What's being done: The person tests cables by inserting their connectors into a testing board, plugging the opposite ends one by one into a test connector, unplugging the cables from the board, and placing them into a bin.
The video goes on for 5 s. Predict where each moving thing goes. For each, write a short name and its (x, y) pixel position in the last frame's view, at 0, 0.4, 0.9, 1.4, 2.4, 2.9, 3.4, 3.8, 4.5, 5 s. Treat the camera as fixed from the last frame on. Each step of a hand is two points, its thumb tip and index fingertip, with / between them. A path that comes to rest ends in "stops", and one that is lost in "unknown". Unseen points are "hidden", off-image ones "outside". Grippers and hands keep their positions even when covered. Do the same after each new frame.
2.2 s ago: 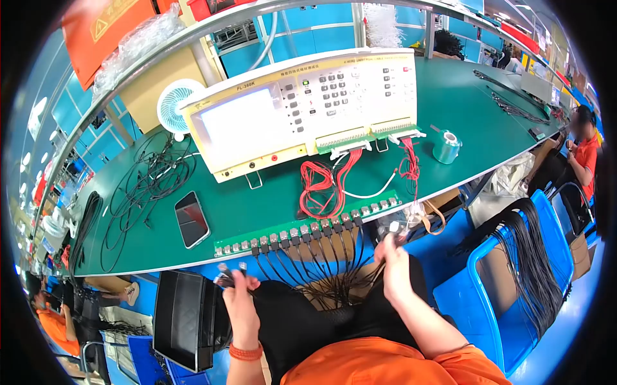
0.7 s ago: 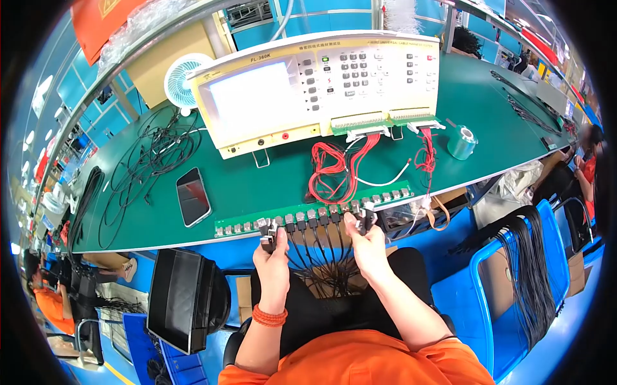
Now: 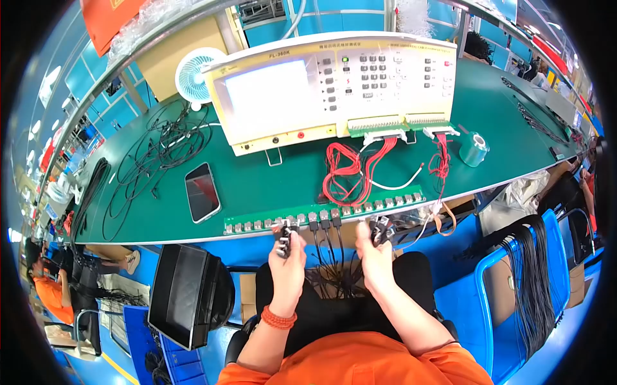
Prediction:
bundle of black USB cables: (333, 269) (330, 269) (343, 270) (337, 261) (164, 290) hidden hidden hidden hidden hidden
bundle of black USB cables: hidden hidden hidden hidden hidden hidden hidden (531, 290) (524, 282) (517, 292)
left hand: (295, 235)/(303, 243) (309, 237)/(314, 244) (337, 261)/(342, 251) (180, 53)/(216, 103) (133, 278)/(128, 268) unknown
right hand: (357, 228)/(356, 235) (341, 244)/(344, 244) (340, 257)/(349, 248) (318, 195)/(323, 161) (175, 298)/(181, 292) unknown

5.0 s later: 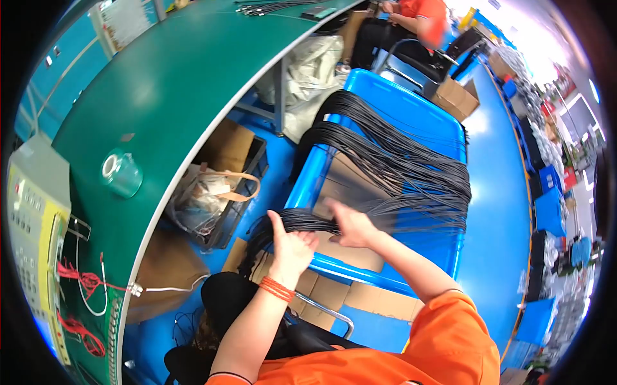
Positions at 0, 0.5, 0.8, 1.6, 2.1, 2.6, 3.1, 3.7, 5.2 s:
bundle of black USB cables: (362, 218) (411, 230) (467, 256) (413, 338) (420, 326) hidden hidden outside outside
left hand: (268, 212)/(309, 217) (324, 172)/(331, 202) (533, 238)/(529, 258) outside outside unknown
right hand: (329, 241)/(332, 225) (487, 249)/(491, 245) (528, 275)/(526, 271) (533, 291)/(534, 291) (541, 248)/(545, 245) unknown

